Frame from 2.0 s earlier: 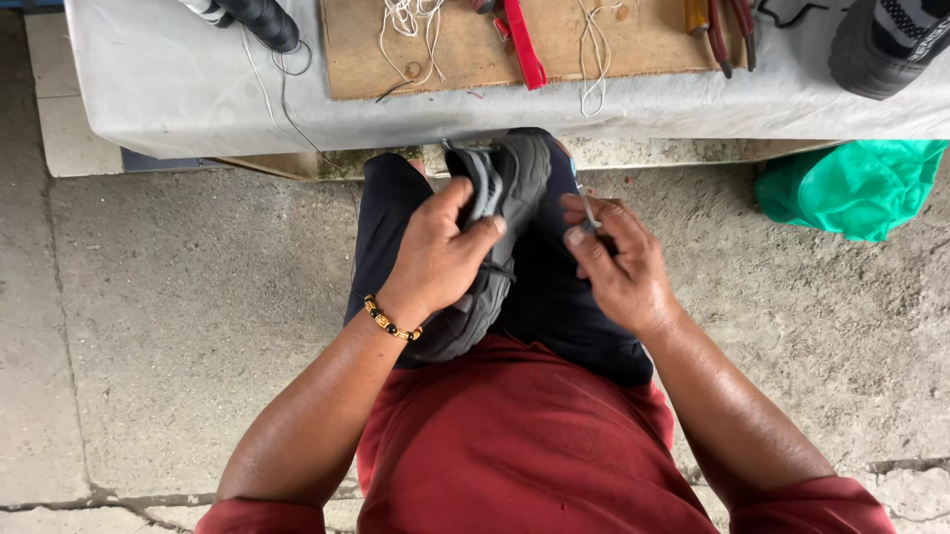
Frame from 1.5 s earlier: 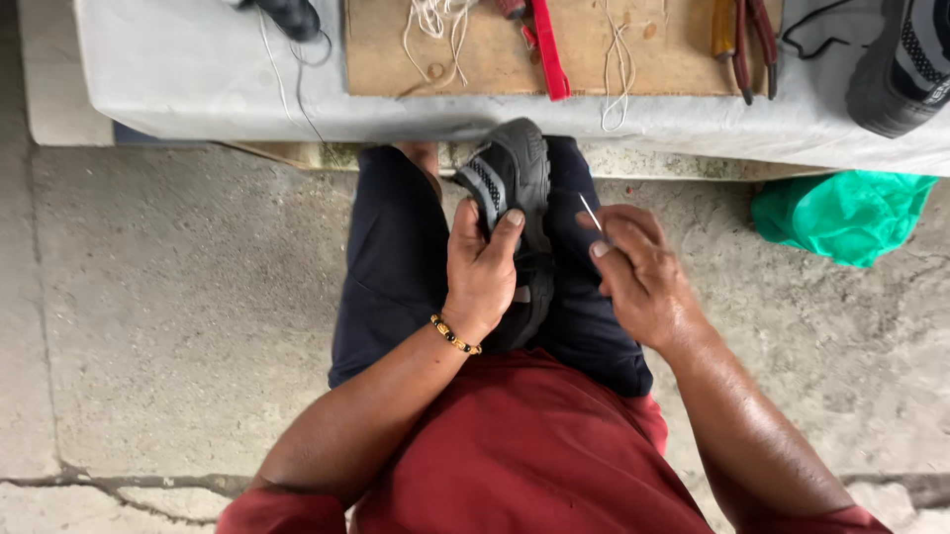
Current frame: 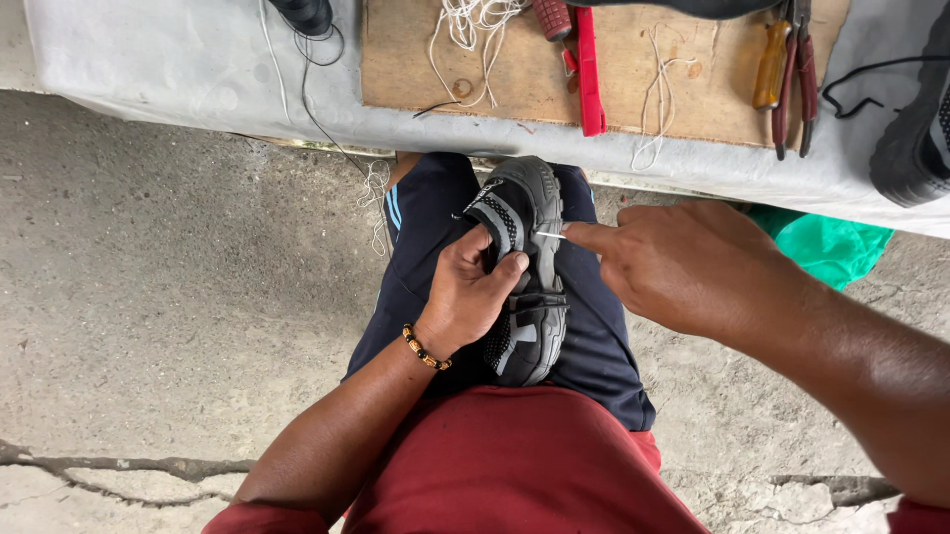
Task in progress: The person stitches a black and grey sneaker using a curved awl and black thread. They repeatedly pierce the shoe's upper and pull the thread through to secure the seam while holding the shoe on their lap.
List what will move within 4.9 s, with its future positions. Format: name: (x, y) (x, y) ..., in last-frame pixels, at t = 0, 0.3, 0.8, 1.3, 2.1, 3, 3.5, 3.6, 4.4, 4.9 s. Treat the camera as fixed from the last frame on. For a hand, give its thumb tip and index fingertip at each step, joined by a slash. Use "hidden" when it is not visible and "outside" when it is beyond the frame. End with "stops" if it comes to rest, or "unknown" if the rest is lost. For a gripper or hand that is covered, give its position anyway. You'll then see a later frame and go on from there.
wooden-handled stitching awl: (576, 237) (559, 233) (553, 232) (582, 235) (584, 235) (581, 232) stops
black stitching thread: hidden hidden hidden hidden hidden hidden (463, 281) (465, 237) (474, 238) (480, 238)
left hand: (523, 254)/(510, 266) (521, 252)/(517, 255) (516, 256)/(517, 233) (462, 248)/(429, 232) (494, 228)/(502, 220) (510, 246)/(523, 241) (447, 249)/(448, 242) (442, 243)/(444, 241) (486, 242)/(484, 233) (466, 241)/(461, 241)
right hand: (611, 260)/(568, 231) (590, 249)/(551, 230) (568, 245)/(547, 238) (582, 240)/(583, 231) (566, 230)/(572, 226) stops

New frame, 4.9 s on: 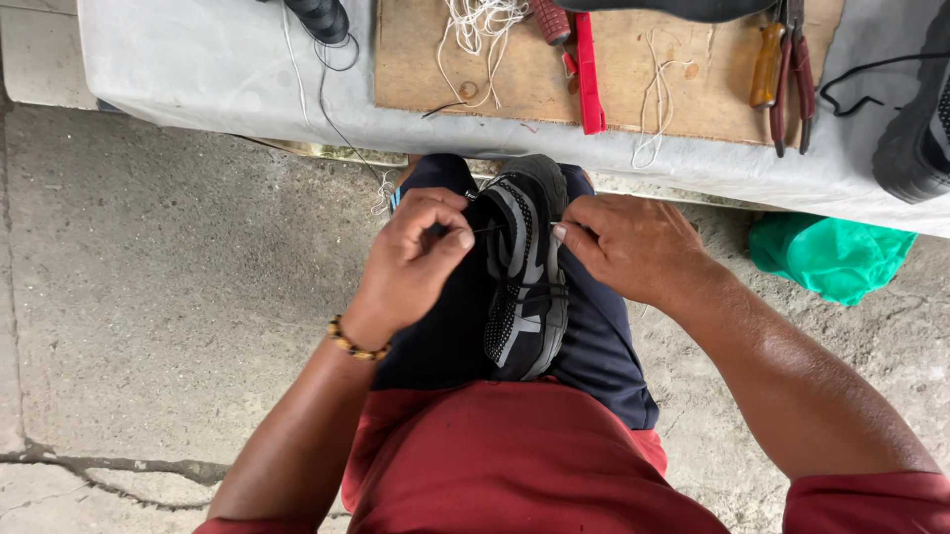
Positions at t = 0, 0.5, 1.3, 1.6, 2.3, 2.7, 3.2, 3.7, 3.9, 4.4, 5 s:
wooden-handled stitching awl: (576, 227) (573, 226) (581, 223) (595, 218) (576, 213) (579, 213) (850, 273) (580, 216) (580, 218) (583, 216) (578, 243)
black stitching thread: (481, 231) (479, 231) hidden hidden (467, 217) (545, 215) (679, 165) (679, 130) (677, 138) (673, 141) (688, 138)
left hand: (467, 235)/(463, 235) (474, 241)/(476, 220) (502, 234)/(521, 220) (501, 230)/(506, 225) (433, 231)/(436, 207) (483, 231)/(473, 228) (502, 232)/(505, 235) (510, 228)/(509, 233) (498, 244)/(508, 236) (508, 264)/(527, 226) (516, 247)/(516, 230)
right hand: (563, 225)/(571, 223) (560, 225)/(569, 226) (554, 226)/(585, 225) (539, 239)/(581, 230) (576, 212)/(564, 206) (582, 218)/(573, 210) outside (550, 211)/(550, 197) (551, 214)/(550, 209) (551, 216)/(550, 206) (591, 263)/(570, 230)

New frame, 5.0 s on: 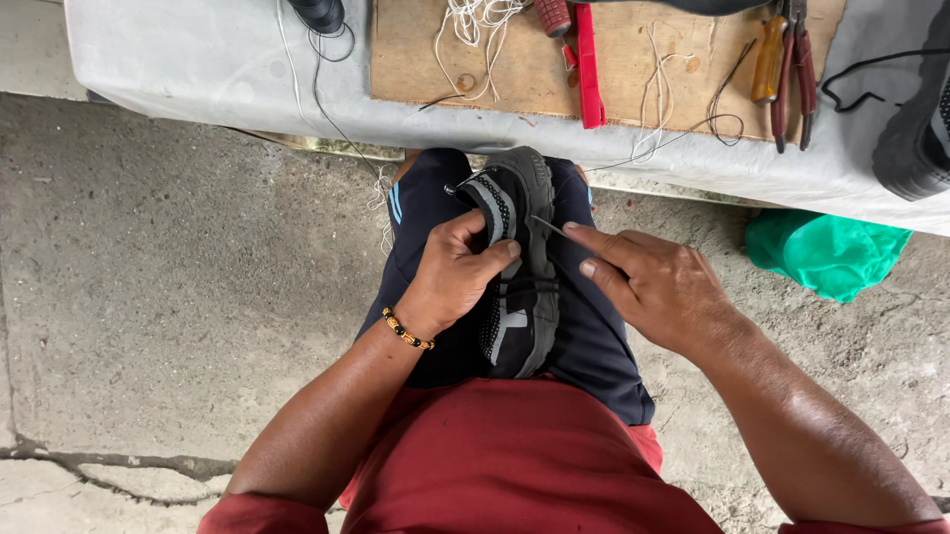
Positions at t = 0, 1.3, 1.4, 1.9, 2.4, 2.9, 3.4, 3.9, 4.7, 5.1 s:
wooden-handled stitching awl: (576, 239) (551, 226) (548, 227) (569, 220) (564, 224) (589, 216) (577, 234) (570, 221) (815, 265) (590, 230)
black stitching thread: (683, 133) (683, 133) (683, 133) (683, 133) (694, 135) (692, 135) (689, 136) (689, 136) (676, 178) (705, 172)
left hand: (513, 244)/(514, 226) (511, 242)/(510, 221) (512, 241)/(511, 221) (497, 252)/(485, 223) (484, 222)/(497, 213) (498, 227)/(510, 221) (496, 236)/(511, 222) (474, 273)/(511, 219) (468, 232)/(448, 253) (489, 236)/(481, 218)
right hand: (589, 260)/(568, 226) (574, 241)/(539, 224) (570, 243)/(538, 227) (593, 222)/(560, 207) (543, 225)/(557, 222) (540, 223)/(604, 228) (576, 231)/(560, 233) (575, 222)/(558, 214) (938, 212)/(885, 137) (556, 230)/(552, 203)

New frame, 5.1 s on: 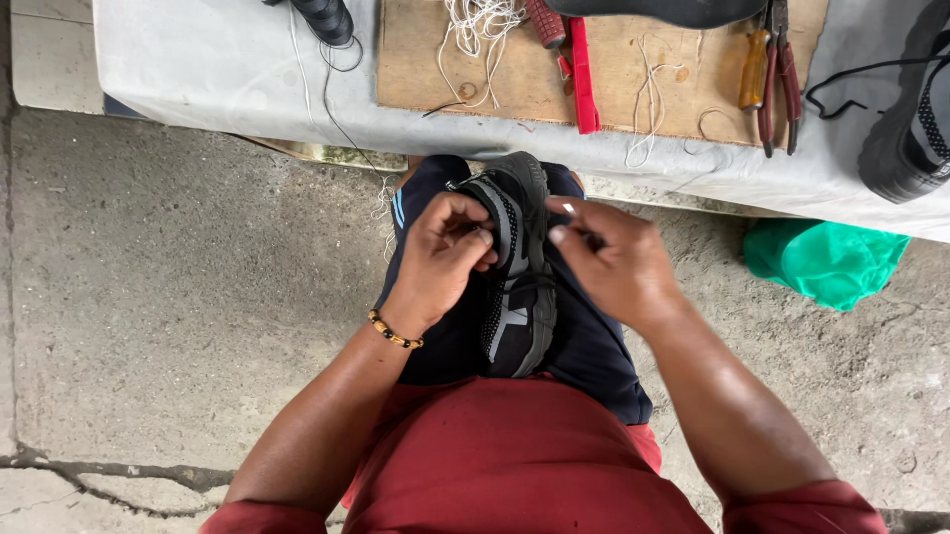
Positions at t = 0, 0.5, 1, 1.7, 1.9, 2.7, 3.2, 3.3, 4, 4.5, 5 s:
wooden-handled stitching awl: (586, 230) (571, 223) (594, 221) (569, 246) (569, 246) (546, 232) (558, 228) (558, 229) (590, 224) (583, 244) (565, 226)
left hand: (490, 237)/(482, 219) (497, 238)/(504, 235) (499, 248)/(509, 226) (509, 251)/(508, 233) (509, 250)/(509, 232) (516, 241)/(499, 257) (442, 247)/(445, 237) (439, 237)/(443, 233) (502, 236)/(517, 223) (481, 251)/(483, 248) (449, 245)/(460, 242)
right hand: (553, 230)/(550, 204) (542, 219)/(540, 214) (570, 217)/(566, 202) (587, 263)/(562, 234) (589, 261)/(563, 234) (570, 241)/(536, 227) (557, 228)/(556, 221) (558, 227)/(560, 227) (542, 228)/(602, 229) (579, 226)/(561, 243) (564, 228)/(552, 220)

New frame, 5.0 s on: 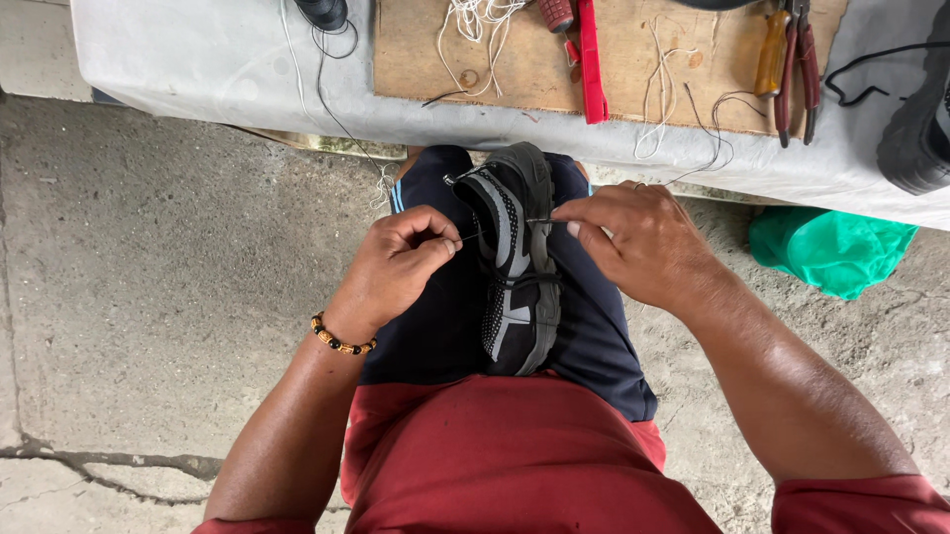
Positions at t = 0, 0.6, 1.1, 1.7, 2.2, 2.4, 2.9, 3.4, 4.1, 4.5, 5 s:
wooden-handled stitching awl: (570, 221) (733, 247) (572, 234) (562, 222) (610, 241) (580, 247) (576, 244) (565, 233) (570, 229) (569, 229) (577, 230)
black stitching thread: (715, 148) (651, 180) (666, 116) (669, 115) (672, 113) (672, 113) (672, 113) (672, 113) (674, 112) (690, 111) (678, 110)
left hand: (450, 241)/(461, 238) (436, 242)/(437, 237) (496, 226)/(500, 218) (500, 238)/(495, 242) (539, 241)/(530, 219) (512, 244)/(512, 231) (511, 246)/(512, 231) (510, 241)/(510, 244) (464, 248)/(466, 236) (456, 240)/(465, 241) (500, 231)/(518, 217)
right hand: (570, 223)/(557, 215) (774, 204)/(731, 183) (546, 228)/(544, 206) (547, 213)/(545, 213) (611, 247)/(581, 228) (590, 264)/(571, 226) (601, 259)/(572, 235) (593, 243)/(550, 227) (580, 234)/(549, 214) (569, 237)/(569, 229) (555, 225)/(562, 221)

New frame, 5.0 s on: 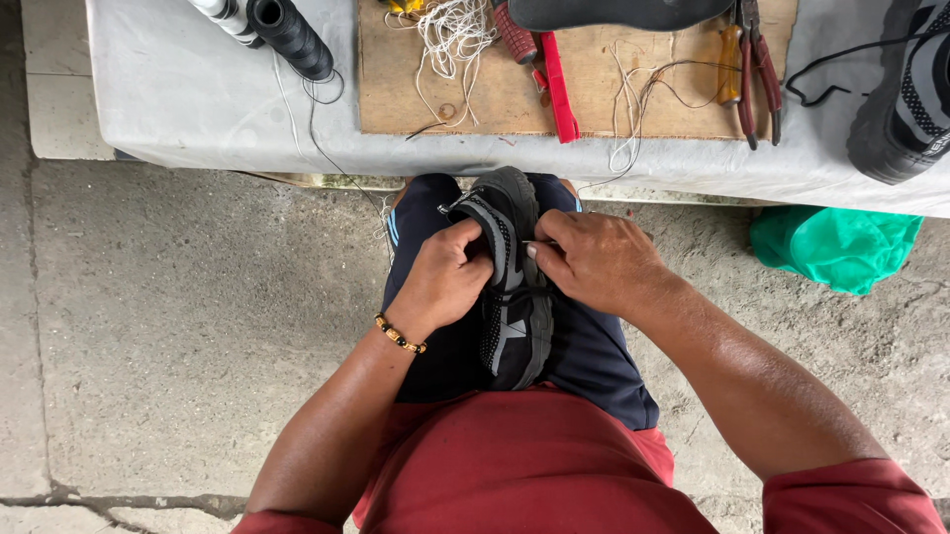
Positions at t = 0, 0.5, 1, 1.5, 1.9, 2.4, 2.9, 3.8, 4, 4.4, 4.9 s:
wooden-handled stitching awl: (558, 243) (586, 237) (625, 242) (622, 259) (561, 235) (572, 239) (805, 222) (567, 235) (565, 234) (605, 245) (578, 259)
black stitching thread: (640, 125) (638, 123) (586, 215) (587, 209) (436, 249) (615, 167) (657, 185) (657, 151) stops
left hand: (487, 251)/(503, 236) (488, 255)/(497, 259) (488, 247)/(485, 251) (464, 255)/(458, 256) (368, 265)/(361, 270) (459, 260)/(455, 245) (489, 251)/(500, 237) (490, 257)/(486, 264) (500, 263)/(498, 267) (497, 245)/(494, 254) (507, 269)/(507, 259)
right hand: (536, 241)/(544, 236) (525, 239)/(593, 247) (632, 201)/(607, 236) (607, 220)/(589, 236) (559, 239)/(547, 229) (571, 239)/(558, 234) (877, 188)/(897, 102) (535, 238)/(533, 234) (536, 237)/(534, 232) (597, 230)/(580, 223) (581, 276)/(565, 236)

